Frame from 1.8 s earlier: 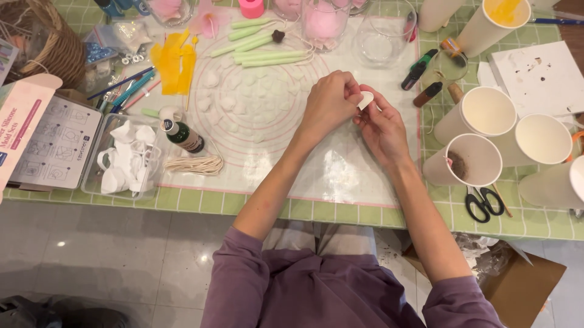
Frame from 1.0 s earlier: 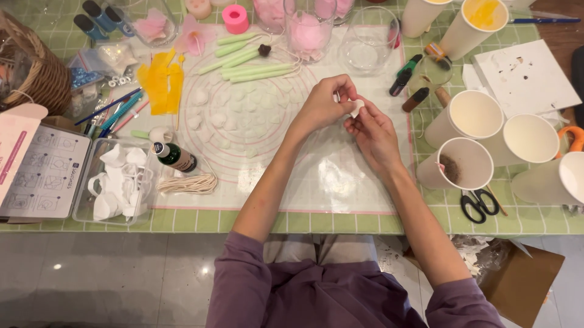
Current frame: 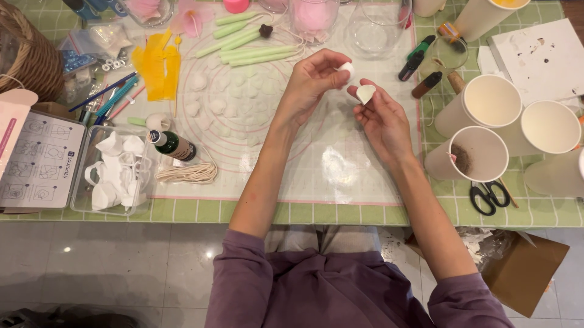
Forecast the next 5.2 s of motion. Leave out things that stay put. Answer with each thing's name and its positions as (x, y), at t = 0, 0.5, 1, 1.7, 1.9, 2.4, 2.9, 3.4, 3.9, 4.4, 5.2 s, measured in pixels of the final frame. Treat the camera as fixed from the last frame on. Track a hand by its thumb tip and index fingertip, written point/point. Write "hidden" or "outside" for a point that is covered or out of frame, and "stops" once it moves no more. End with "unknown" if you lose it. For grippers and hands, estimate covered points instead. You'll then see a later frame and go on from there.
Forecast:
white silicone petal mold half (concave): (366, 95) (366, 96) (367, 94) (367, 99) (368, 100) (379, 97) (392, 94) (380, 91) (392, 98) (385, 91) (380, 93)
white silicone petal mold half (domed): (347, 71) (362, 70) (357, 78) (364, 93) (365, 94) (377, 90) (391, 86) (383, 84) (392, 92) (386, 83) (383, 84)
left hand: (347, 74)/(347, 64) (353, 87)/(353, 78) (351, 87)/(365, 68) (356, 92)/(368, 81) (358, 93)/(370, 82) (369, 95)/(380, 81) (388, 107)/(393, 75) (370, 96)/(384, 77) (385, 101)/(394, 91) (384, 98)/(386, 81) (380, 101)/(389, 82)
right hand: (378, 92)/(361, 82) (379, 93)/(362, 83) (381, 92)/(365, 86) (379, 92)/(366, 88) (378, 92)/(365, 87) (378, 96)/(370, 85) (400, 99)/(397, 79) (383, 99)/(397, 69) (404, 99)/(399, 88) (402, 98)/(397, 72) (409, 109)/(409, 62)

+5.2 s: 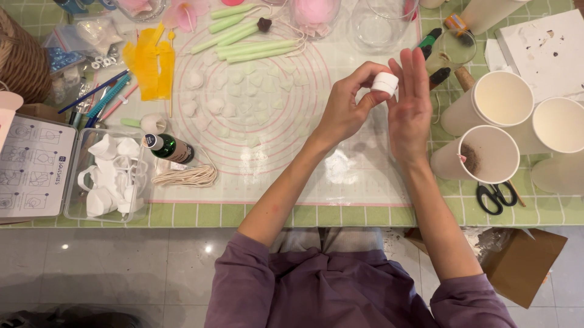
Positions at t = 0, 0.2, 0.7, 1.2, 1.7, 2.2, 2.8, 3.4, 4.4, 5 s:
white silicone petal mold half (concave): (383, 88) (390, 95) (391, 98) (394, 92) (387, 94) (380, 97) (386, 88) (390, 87) (392, 96) (393, 93)
white silicone petal mold half (domed): (386, 79) (394, 86) (392, 92) (396, 83) (389, 87) (381, 90) (387, 81) (391, 79) (391, 90) (392, 88)
left hand: (382, 97)/(393, 77) (388, 99)/(393, 80) (388, 101)/(392, 86) (397, 106)/(400, 81) (395, 98)/(394, 89) (386, 95)/(382, 93) (390, 90)/(392, 80) (396, 90)/(397, 80) (401, 94)/(395, 92) (401, 95)/(395, 88)
right hand: (413, 107)/(413, 55) (386, 109)/(398, 59) (390, 103)/(387, 77) (402, 97)/(402, 65) (393, 111)/(406, 56) (386, 104)/(381, 77) (393, 103)/(399, 64) (401, 95)/(394, 70) (409, 91)/(386, 80) (408, 91)/(389, 78)

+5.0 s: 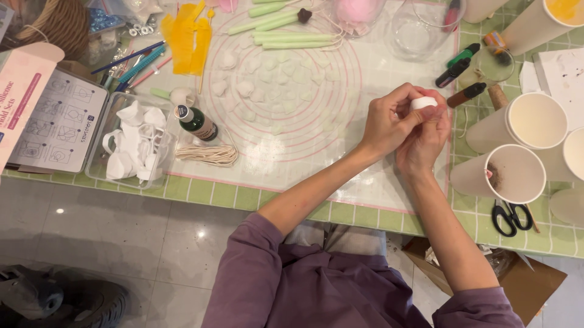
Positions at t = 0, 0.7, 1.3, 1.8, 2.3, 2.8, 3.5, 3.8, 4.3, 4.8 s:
white silicone petal mold half (concave): (424, 106) (421, 93) (433, 97) (436, 99) (435, 99) (423, 103) (439, 94) (443, 94) (443, 95) (424, 95)
white silicone petal mold half (domed): (423, 100) (420, 86) (424, 87) (416, 86) (397, 98) (386, 92) hidden hidden hidden hidden
pale green wax petal: hidden hidden hidden (436, 97) (436, 96) (418, 103) hidden hidden hidden hidden
left hand: (433, 108)/(427, 101) (421, 86)/(432, 81) (430, 93)/(423, 75) (414, 82)/(426, 72) (430, 105)/(425, 99) (412, 99)/(411, 97) (346, 58)/(342, 58) (348, 81)/(348, 75) (346, 97)/(348, 90) (344, 101)/(346, 85)
right hand: (440, 105)/(422, 91) (422, 98)/(430, 72) (426, 97)/(431, 83) (450, 102)/(432, 93) (449, 104)/(439, 104) (433, 105)/(429, 105) (455, 95)/(439, 96) (461, 94)/(442, 94) (464, 94)/(442, 94) (443, 94)/(422, 86)

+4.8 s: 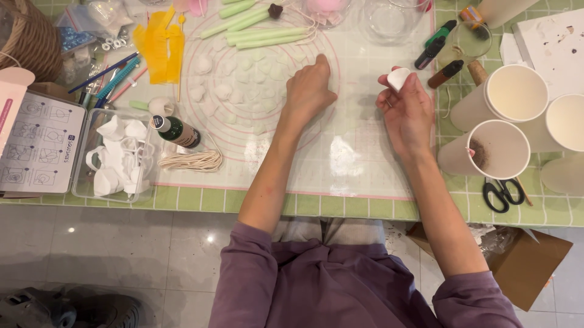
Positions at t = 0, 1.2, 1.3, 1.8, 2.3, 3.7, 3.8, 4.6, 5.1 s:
white silicone petal mold half (concave): (398, 79) (406, 76) (406, 76) (395, 79) (383, 86) (374, 92) (376, 88) (384, 83) (393, 82)
white silicone petal mold half (domed): hidden hidden hidden hidden (354, 84) (348, 76) (351, 74) (373, 71) (395, 77)
pale green wax petal: hidden hidden hidden hidden (383, 85) (372, 91) (375, 87) (385, 80) hidden
left hand: (322, 94)/(322, 78) (321, 92)/(320, 84) (321, 91)/(321, 84) (334, 80)/(327, 77) (380, 91)/(374, 90) (369, 78)/(369, 74) (361, 67)/(368, 62) (368, 72)/(379, 51) (386, 85)/(399, 66)
right hand: (416, 77)/(396, 71) (424, 74)/(404, 67) (424, 75)/(403, 67) (412, 77)/(394, 70) (396, 84)/(379, 73) (379, 97)/(368, 83) (383, 94)/(371, 80) (393, 86)/(380, 72) (401, 85)/(391, 70)

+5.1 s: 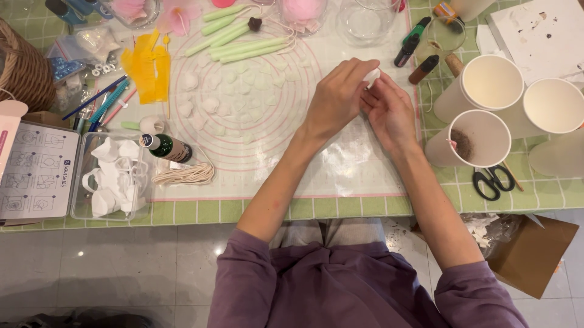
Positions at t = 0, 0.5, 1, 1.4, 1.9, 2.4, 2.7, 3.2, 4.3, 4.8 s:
white silicone petal mold half (concave): (372, 80) (374, 80) (374, 79) (375, 80) (387, 83) (380, 84) (381, 87) (385, 88) (369, 81) (372, 88)
white silicone petal mold half (domed): (371, 75) (373, 73) (370, 70) (372, 75) (386, 73) (378, 75) (381, 78) (385, 83) (371, 72) (373, 81)
left hand: (364, 84)/(374, 65) (368, 89)/(376, 73) (367, 82)/(371, 56) (366, 88)/(379, 62) (381, 97)/(378, 64) (378, 91)/(374, 74) (378, 92)/(376, 77) (378, 93)/(380, 82) (371, 87)/(373, 67) (376, 88)/(371, 80)
right hand: (380, 82)/(370, 69) (382, 82)/(369, 70) (384, 80)/(370, 69) (388, 80)/(371, 79) (391, 87)/(385, 67) (393, 91)/(386, 58) (389, 93)/(380, 63) (392, 90)/(389, 77) (383, 103)/(403, 49) (374, 96)/(370, 69)

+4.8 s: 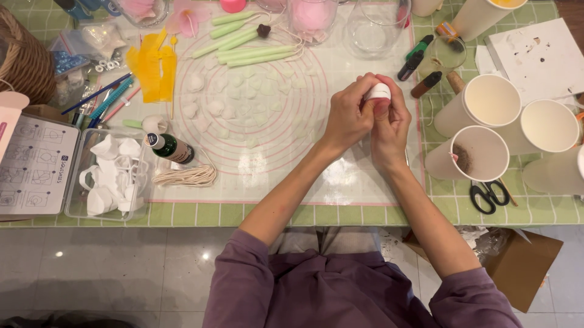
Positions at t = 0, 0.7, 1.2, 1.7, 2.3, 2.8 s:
white silicone petal mold half (concave): (379, 96) (374, 90) (379, 96) (375, 96) (386, 95) (393, 93)
white silicone petal mold half (domed): (381, 88) (376, 83) (374, 91) (380, 90) (390, 86) (392, 85)
left hand: (382, 95)/(378, 87) (378, 94)/(377, 87) (382, 107)/(386, 93) (383, 104)/(381, 90) (390, 102)/(391, 89) (391, 105)/(389, 86)
right hand: (381, 103)/(377, 77) (380, 95)/(378, 73) (380, 101)/(378, 76) (387, 113)/(384, 68) (388, 102)/(393, 67) (403, 99)/(397, 66)

